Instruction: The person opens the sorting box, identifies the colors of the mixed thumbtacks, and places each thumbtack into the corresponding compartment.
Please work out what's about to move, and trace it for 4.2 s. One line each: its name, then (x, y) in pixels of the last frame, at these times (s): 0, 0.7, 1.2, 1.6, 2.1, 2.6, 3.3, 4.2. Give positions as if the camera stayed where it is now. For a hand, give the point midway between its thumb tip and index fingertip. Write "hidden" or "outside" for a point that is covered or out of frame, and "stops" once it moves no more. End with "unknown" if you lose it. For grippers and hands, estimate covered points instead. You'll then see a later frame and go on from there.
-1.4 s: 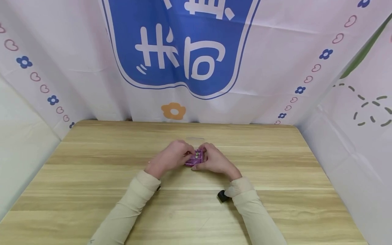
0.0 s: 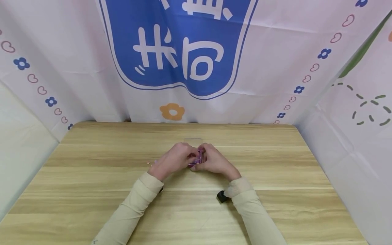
pale thumbtack: hidden hidden hidden hidden hidden hidden (162, 155) (180, 153)
left hand: (192, 158) (178, 154) (162, 153) (158, 158) (156, 159) (155, 159) (157, 157) (175, 154)

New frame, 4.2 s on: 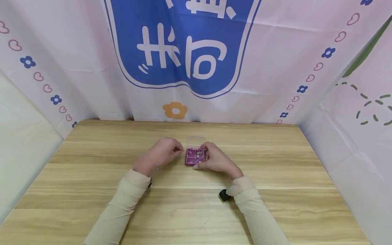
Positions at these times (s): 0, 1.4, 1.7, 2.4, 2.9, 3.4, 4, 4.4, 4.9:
pale thumbtack: hidden hidden hidden hidden hidden (160, 156) (161, 149) (163, 145) (169, 149)
left hand: (177, 152) (185, 156) (174, 154) unknown

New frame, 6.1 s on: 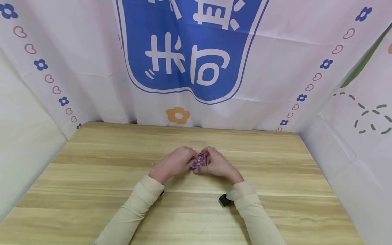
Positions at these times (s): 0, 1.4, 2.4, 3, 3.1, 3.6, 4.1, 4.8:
left hand: (191, 161) (194, 166) (190, 160) (169, 157) (163, 161) (157, 170) (157, 171) (157, 167)

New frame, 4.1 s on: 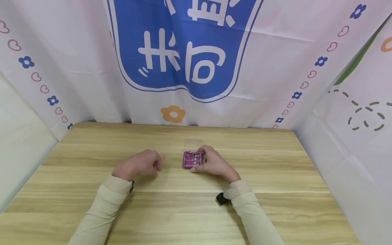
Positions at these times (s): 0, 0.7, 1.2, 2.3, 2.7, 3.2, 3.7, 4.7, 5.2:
pale thumbtack: hidden (160, 167) (164, 157) (185, 156) (195, 160) hidden hidden hidden hidden
left hand: (152, 172) (153, 167) (159, 158) (180, 158) (189, 160) (190, 162) (191, 162) (170, 149) (158, 157)

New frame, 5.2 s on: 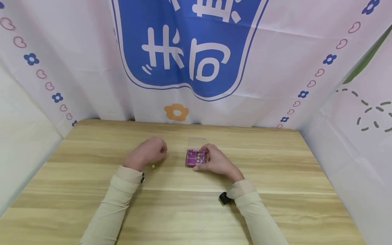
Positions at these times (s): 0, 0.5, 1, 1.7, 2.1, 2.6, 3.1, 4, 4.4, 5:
pink thumbtack: (168, 154) (168, 154) (168, 155) (175, 153) (183, 150) (189, 151) stops
left hand: (161, 156) (156, 158) (161, 158) (170, 155) (177, 152) (185, 154) (188, 151) (188, 149) (185, 148) (154, 156)

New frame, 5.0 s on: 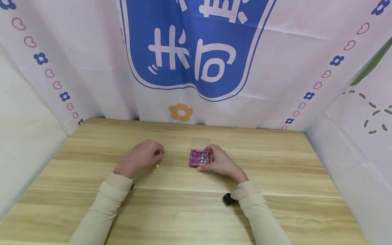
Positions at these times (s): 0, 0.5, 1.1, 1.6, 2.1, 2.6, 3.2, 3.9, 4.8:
pink thumbtack: hidden (155, 161) (155, 159) (160, 150) (168, 144) (180, 145) (196, 150) (196, 150) (194, 154)
left hand: (159, 155) (149, 161) (150, 159) (155, 151) (164, 146) (176, 147) (191, 152) (191, 151) (183, 151)

